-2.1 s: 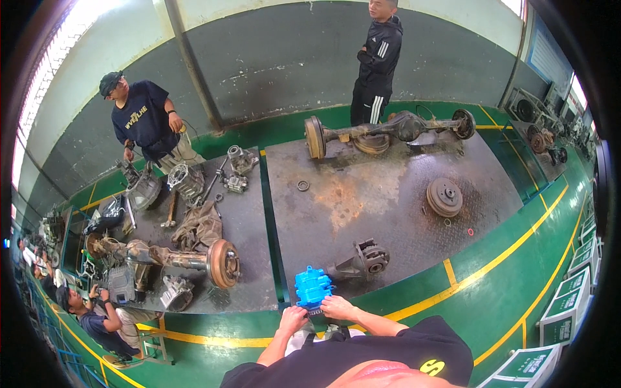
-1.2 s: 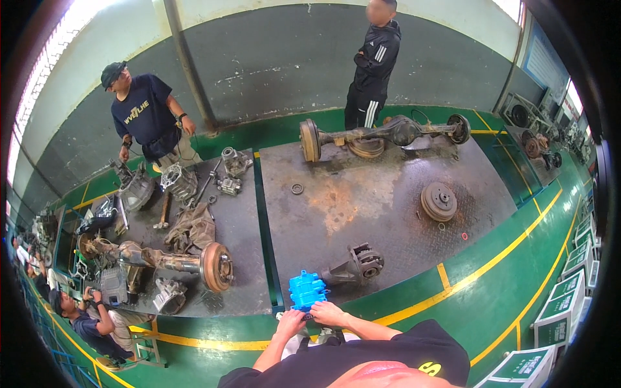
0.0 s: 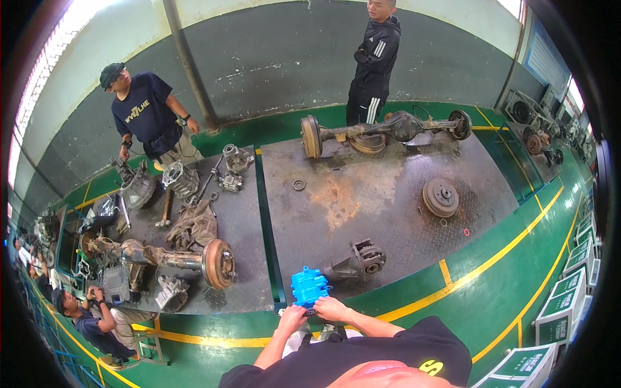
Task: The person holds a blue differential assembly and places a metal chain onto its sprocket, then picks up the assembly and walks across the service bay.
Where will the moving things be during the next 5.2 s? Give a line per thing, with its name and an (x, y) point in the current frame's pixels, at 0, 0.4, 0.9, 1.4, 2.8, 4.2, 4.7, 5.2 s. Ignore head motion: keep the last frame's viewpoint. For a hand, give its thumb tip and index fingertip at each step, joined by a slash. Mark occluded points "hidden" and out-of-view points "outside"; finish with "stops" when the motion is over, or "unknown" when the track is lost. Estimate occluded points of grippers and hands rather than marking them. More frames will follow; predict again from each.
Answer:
left hand: (307, 318)/(305, 313) (303, 319)/(303, 313) (301, 320)/(301, 314) (299, 319)/(300, 315) (296, 317)/(297, 314) (259, 321)/(256, 322) (296, 305)/(291, 310) (300, 314)/(286, 321)
right hand: (319, 315)/(317, 310) (319, 314)/(318, 310) (319, 314)/(319, 310) (320, 314)/(319, 310) (325, 313)/(323, 308) (322, 316)/(327, 304) (336, 306)/(342, 299) (322, 309)/(339, 304)

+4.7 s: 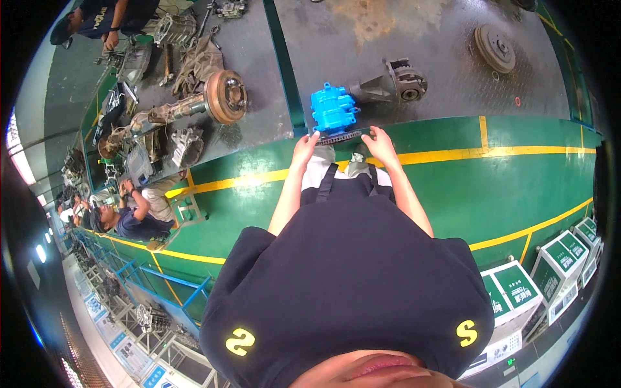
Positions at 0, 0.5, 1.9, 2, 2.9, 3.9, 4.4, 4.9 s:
dark roller chain on sprocket: (340, 138) (337, 140) (339, 142) (338, 143) (340, 146) (340, 148) (342, 151) (344, 153)
left hand: (317, 132)/(313, 138) (322, 143)/(308, 152) (332, 144)/(320, 146) (332, 144)/(321, 146) (334, 149)/(327, 146) (329, 151)/(323, 148) (327, 153)/(323, 148) (332, 157)/(323, 151)
right hand: (364, 136)/(372, 128) (347, 139)/(368, 134) (348, 142)/(362, 140) (348, 142)/(362, 140) (353, 142)/(366, 139) (347, 148)/(362, 137) (348, 153)/(372, 140) (355, 149)/(373, 142)

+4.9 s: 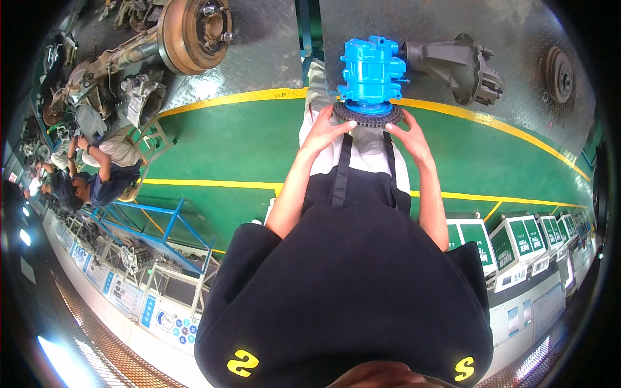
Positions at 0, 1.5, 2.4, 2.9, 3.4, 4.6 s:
dark roller chain on sprocket: (368, 119) (367, 122) (367, 119) (380, 108) stops
left hand: (354, 125)/(337, 105) (356, 128)/(341, 107) (341, 126)/(338, 105) (365, 123)/(370, 111) (361, 115)/(363, 108) (364, 116)/(364, 108)
right hand: (387, 125)/(403, 111) (390, 126)/(401, 111) (398, 121)/(395, 104) (395, 109)/(393, 99) (405, 113)/(408, 106) (410, 113)/(410, 106)

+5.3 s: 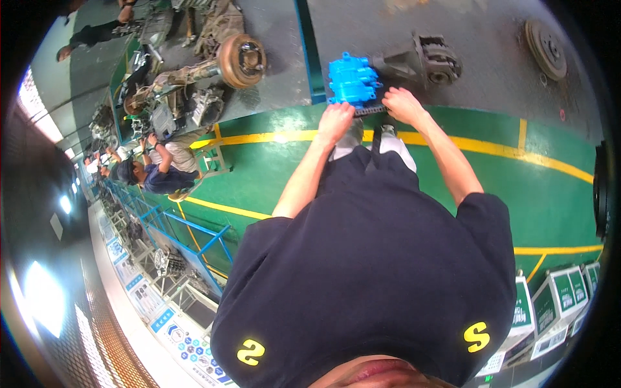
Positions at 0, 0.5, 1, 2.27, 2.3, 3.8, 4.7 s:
left hand: (349, 117)/(350, 114) (354, 119)/(354, 116) (356, 114)/(355, 111) (362, 108)/(361, 106) (362, 108)/(361, 106) (367, 111)/(359, 107) (361, 108)/(360, 106)
right hand: (393, 110)/(390, 107) (385, 114)/(384, 108) (379, 113)/(377, 107) (371, 109)/(373, 103) (371, 109)/(374, 103) (361, 116)/(367, 101) (364, 112)/(370, 101)

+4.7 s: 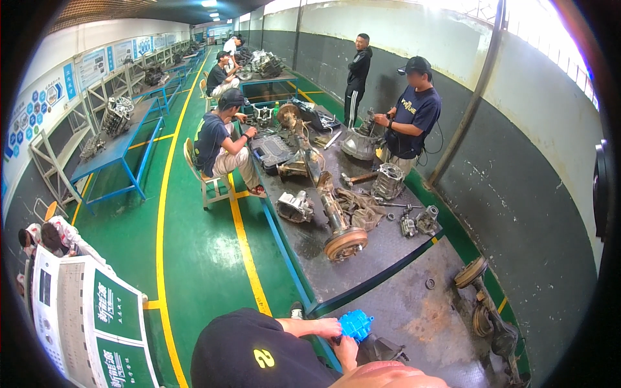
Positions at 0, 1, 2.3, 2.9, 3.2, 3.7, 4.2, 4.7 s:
left hand: (333, 336)/(333, 335) (329, 334)/(333, 332) (325, 333)/(330, 328) stops

